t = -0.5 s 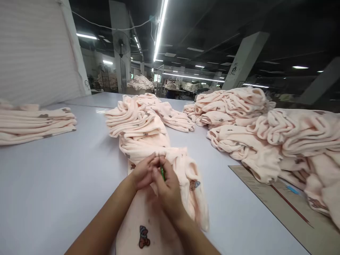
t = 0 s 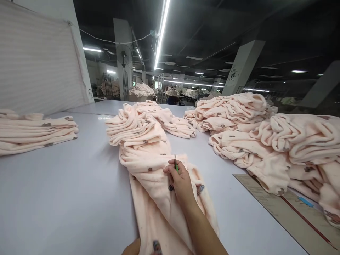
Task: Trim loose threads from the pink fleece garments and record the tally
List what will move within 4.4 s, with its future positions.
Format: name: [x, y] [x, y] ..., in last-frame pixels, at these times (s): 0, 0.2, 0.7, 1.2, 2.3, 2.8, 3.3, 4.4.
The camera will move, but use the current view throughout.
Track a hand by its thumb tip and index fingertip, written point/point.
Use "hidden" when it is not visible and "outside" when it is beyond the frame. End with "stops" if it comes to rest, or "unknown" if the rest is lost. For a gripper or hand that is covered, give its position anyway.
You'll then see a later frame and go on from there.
green thread snips: [176, 165] [180, 167] [172, 191] [163, 215] hidden hidden [165, 198] [173, 212]
pink fleece garment: [165, 198] [164, 203] [162, 203] [159, 196] [150, 198] [152, 199] [151, 200] [157, 197]
right hand: [170, 163]/[168, 160] [170, 166]/[167, 164] [162, 193]/[159, 186] [151, 219]/[150, 221] unknown

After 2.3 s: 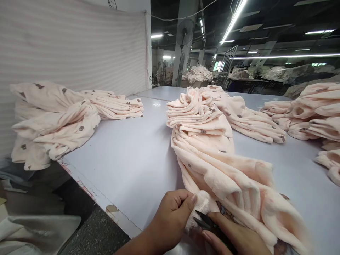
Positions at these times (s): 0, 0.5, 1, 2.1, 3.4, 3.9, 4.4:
green thread snips: hidden hidden [250, 205] [263, 226] hidden hidden [237, 212]
pink fleece garment: [231, 195] [232, 197] [228, 197] [235, 197] [230, 197] [229, 195] [224, 192]
left hand: [199, 194]/[203, 215] [198, 192]/[204, 212] [182, 235]/[180, 231] [222, 221]/[227, 215] [207, 204]/[202, 231] [210, 208]/[206, 236] [213, 235]/[213, 239]

